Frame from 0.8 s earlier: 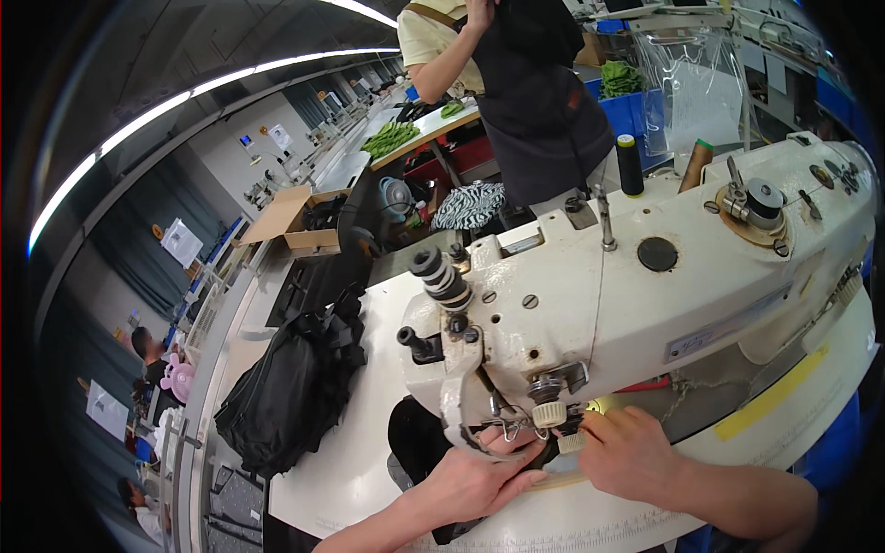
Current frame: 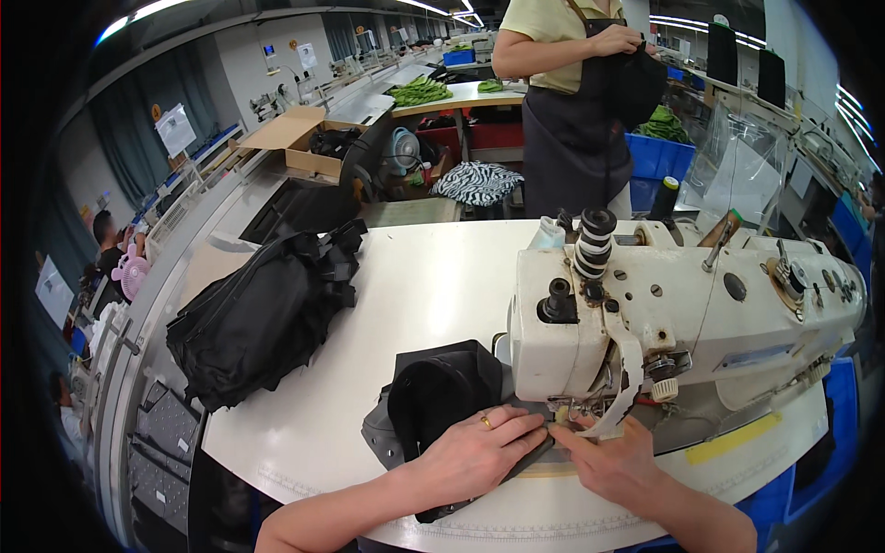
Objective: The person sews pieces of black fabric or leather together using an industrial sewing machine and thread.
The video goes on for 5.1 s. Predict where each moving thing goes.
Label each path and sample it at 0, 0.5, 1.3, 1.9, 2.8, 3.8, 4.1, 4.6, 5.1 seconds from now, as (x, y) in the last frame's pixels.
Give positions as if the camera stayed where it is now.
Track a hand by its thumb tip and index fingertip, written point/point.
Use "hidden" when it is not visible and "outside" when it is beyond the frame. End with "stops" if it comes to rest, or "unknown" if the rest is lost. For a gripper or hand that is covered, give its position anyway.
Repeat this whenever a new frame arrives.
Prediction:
black fabric bag panel: (440, 412) (443, 403) (450, 387) (455, 395) (450, 378) stops
left hand: (515, 457)/(541, 430) (512, 445)/(541, 421) (508, 461)/(533, 432) (508, 468)/(537, 435) (508, 451)/(538, 412) (509, 441)/(531, 406) stops
right hand: (580, 449)/(556, 430) (579, 444)/(555, 424) (573, 440)/(553, 425) (584, 446)/(557, 431) (583, 445)/(555, 427) (592, 444)/(565, 430) (823, 383)/(823, 356) (861, 267)/(855, 279) (860, 271)/(851, 277)

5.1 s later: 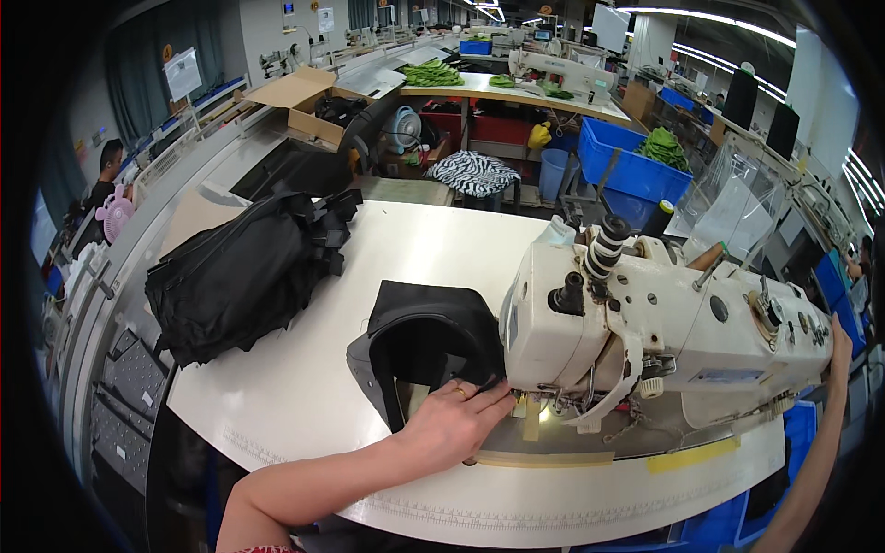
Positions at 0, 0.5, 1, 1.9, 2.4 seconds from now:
black fabric bag panel: (429, 357) (425, 358) (431, 353) (436, 356) (354, 427)
left hand: (476, 435)/(507, 395) (478, 427)/(507, 394) (488, 420)/(510, 395) (484, 431)/(512, 402) (411, 520)/(403, 507)
right hand: (835, 324)/(826, 328) (833, 358)/(819, 348) (780, 455)/(793, 428) (654, 488)/(669, 459) (383, 418)/(398, 353)

